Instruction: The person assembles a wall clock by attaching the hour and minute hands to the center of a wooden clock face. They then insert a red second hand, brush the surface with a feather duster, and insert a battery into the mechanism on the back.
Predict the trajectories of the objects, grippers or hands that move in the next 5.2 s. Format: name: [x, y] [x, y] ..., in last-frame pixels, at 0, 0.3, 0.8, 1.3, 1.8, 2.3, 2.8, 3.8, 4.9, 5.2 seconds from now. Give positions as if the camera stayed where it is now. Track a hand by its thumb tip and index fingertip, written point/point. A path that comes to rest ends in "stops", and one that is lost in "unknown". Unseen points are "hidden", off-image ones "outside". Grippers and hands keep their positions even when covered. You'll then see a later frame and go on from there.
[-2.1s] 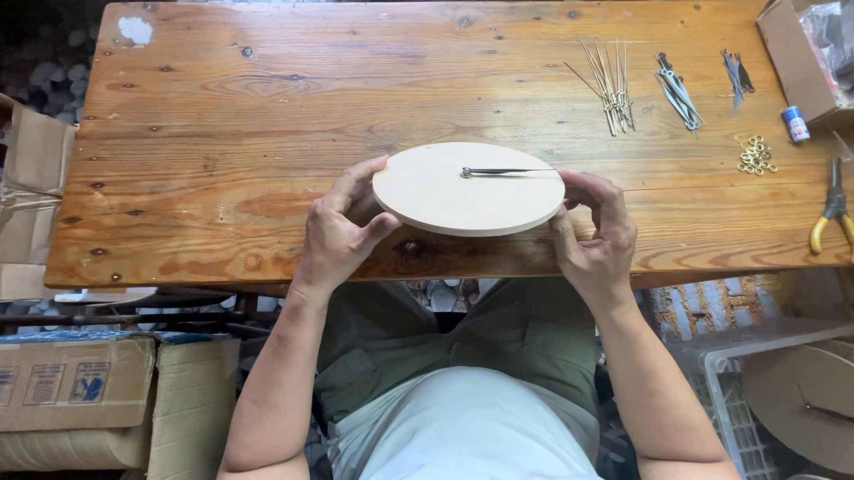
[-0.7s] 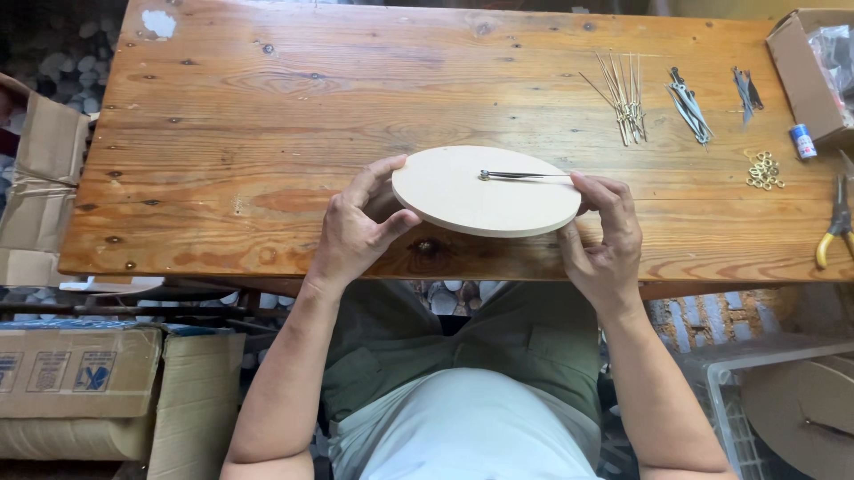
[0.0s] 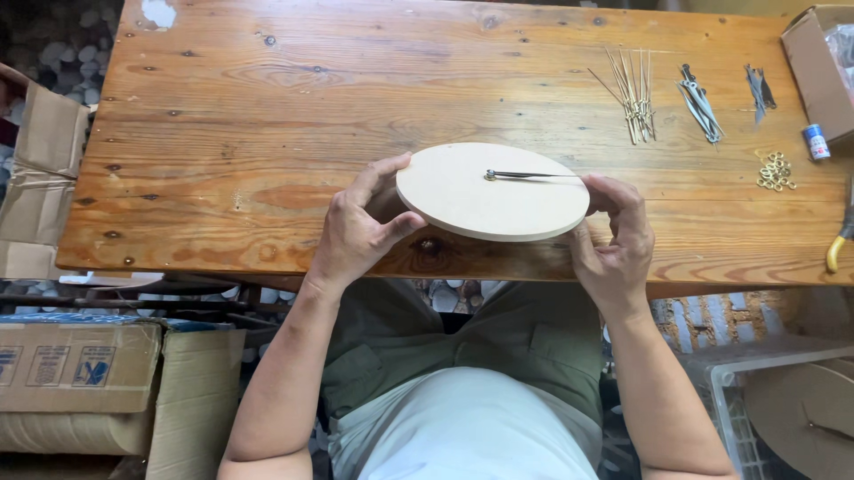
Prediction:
left hand: [432, 234]/[411, 165] [432, 236]/[412, 166] [433, 238]/[411, 168] [460, 245]/[465, 194] [441, 224]/[482, 190] [450, 222]/[485, 190] [454, 220]/[484, 190] stops

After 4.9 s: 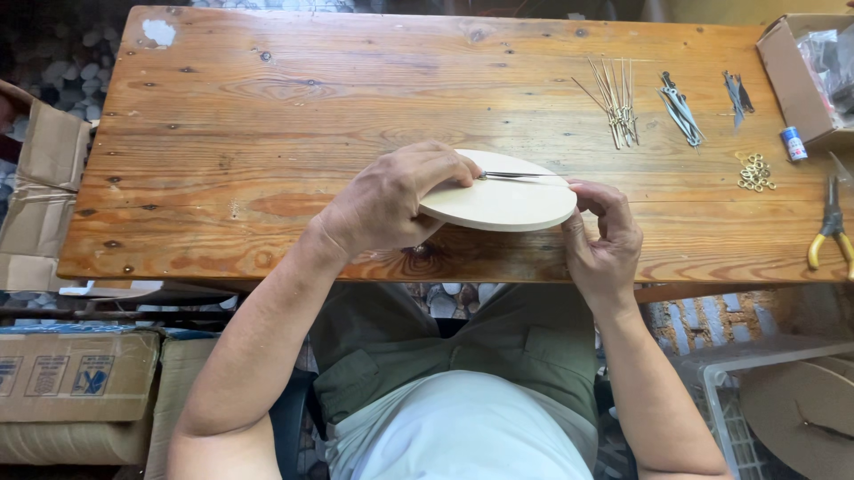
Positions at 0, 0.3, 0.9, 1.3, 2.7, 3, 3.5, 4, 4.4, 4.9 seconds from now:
right hand: [566, 211]/[577, 195] [566, 211]/[576, 195] [566, 211]/[577, 193] [565, 210]/[575, 195] [555, 216]/[568, 179] [556, 216]/[567, 180] [556, 214]/[565, 183] [561, 215]/[581, 178] [560, 214]/[578, 194] [560, 215]/[577, 181]

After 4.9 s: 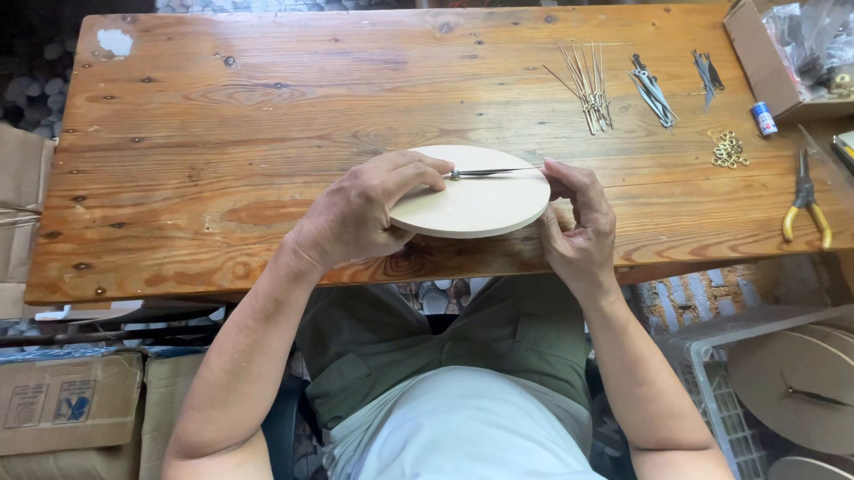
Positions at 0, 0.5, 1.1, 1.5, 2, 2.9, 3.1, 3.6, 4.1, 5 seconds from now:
round wooden clock face with black hands: [462, 189] [456, 203] [451, 199] [452, 198] [452, 198] [451, 198] [450, 198] [451, 199] [454, 198] [443, 180]
left hand: [418, 233]/[442, 199] [409, 246]/[441, 216] [439, 310]/[445, 211] [497, 210]/[490, 178] [508, 195]/[502, 187] [509, 188]/[501, 194] [509, 187]/[501, 194] [508, 190]/[503, 192] [373, 212]/[403, 173] [357, 197]/[367, 165]
right hand: [536, 206]/[551, 170] [560, 190]/[550, 174] [532, 198]/[532, 174] [530, 198]/[531, 177] [533, 188]/[528, 177] [529, 180]/[528, 172] [528, 181]/[528, 173] [535, 177]/[529, 169] [544, 187]/[530, 167] [543, 172]/[543, 152]

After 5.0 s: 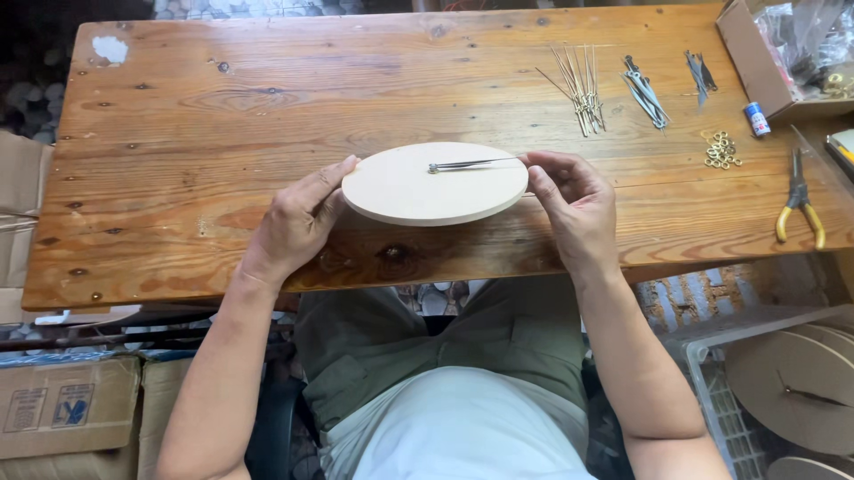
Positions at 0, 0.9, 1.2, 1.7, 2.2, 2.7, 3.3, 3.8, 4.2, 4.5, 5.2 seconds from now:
round wooden clock face with black hands: [435, 183] [447, 194] stops
left hand: [350, 201]/[359, 169] [366, 218]/[374, 187] [358, 226]/[376, 197] [487, 208]/[475, 181] [486, 197]/[480, 191] stops
right hand: [534, 174]/[535, 155] [538, 177]/[537, 160] [533, 181]/[531, 164] [524, 180]/[524, 166] [522, 181]/[523, 166] [515, 184]/[522, 166] [514, 185]/[524, 168] [515, 186]/[523, 168] [515, 184]/[522, 170] [502, 187]/[517, 165] [506, 188]/[517, 165]

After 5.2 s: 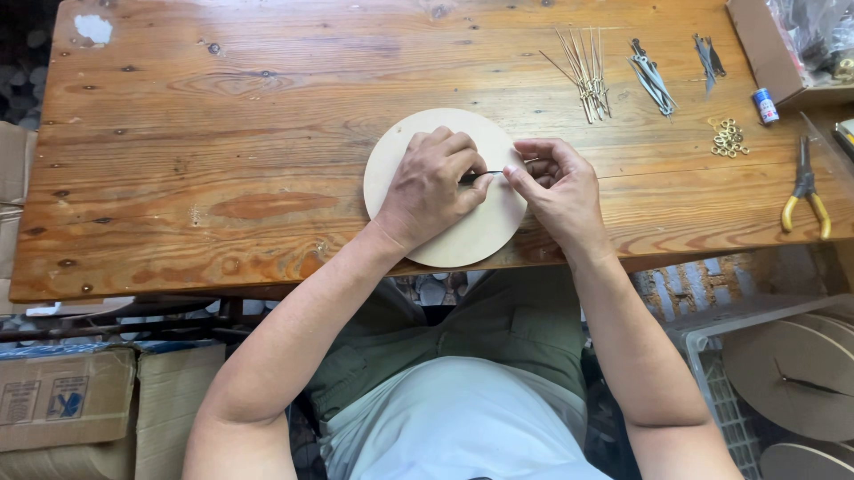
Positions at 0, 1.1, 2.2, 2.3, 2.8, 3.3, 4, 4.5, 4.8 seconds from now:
left hand: [490, 183]/[480, 186] [489, 183]/[481, 182] [503, 187]/[496, 170] [512, 186]/[504, 174] [514, 172]/[506, 180] [516, 171]/[508, 179] [352, 201]/[382, 153] [365, 197]/[380, 167] [372, 224]/[378, 156]
right hand: [508, 178]/[520, 153] [527, 169]/[525, 154] [531, 169]/[526, 156] [530, 168]/[527, 156] [525, 169]/[525, 155] [525, 169]/[525, 154] [536, 180]/[524, 155] stops

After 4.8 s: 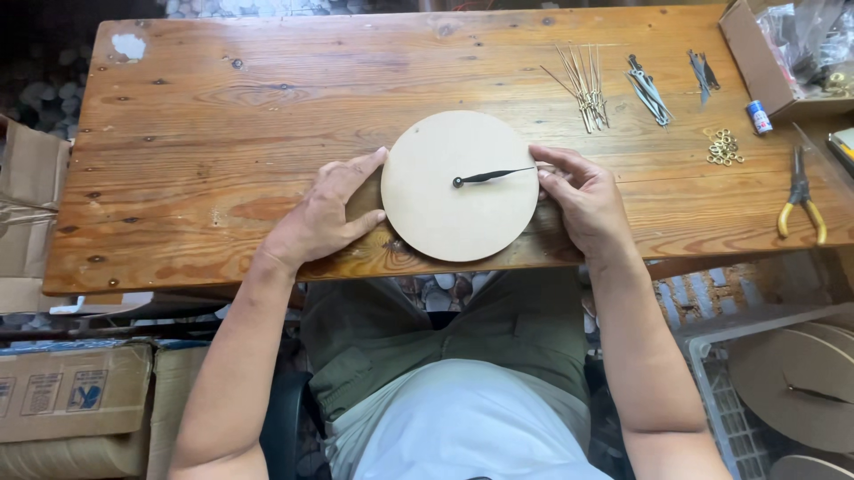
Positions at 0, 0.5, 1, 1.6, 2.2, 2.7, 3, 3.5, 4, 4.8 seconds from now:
round wooden clock face with black hands: [459, 185] [465, 177] [460, 174] [462, 173] [459, 170] [453, 167] stops
left hand: [381, 226]/[387, 162] [381, 204]/[387, 164] [378, 195]/[385, 159] [384, 201]/[387, 159] [389, 210]/[393, 164] [379, 206]/[388, 170] stops
right hand: [539, 182]/[535, 154] [549, 168]/[542, 151] [549, 168]/[539, 153] [551, 165]/[545, 148] [538, 164]/[533, 144] [541, 173]/[535, 166] [623, 109]/[623, 99] [603, 105]/[607, 99] [608, 104]/[611, 99] [642, 83]/[650, 88]

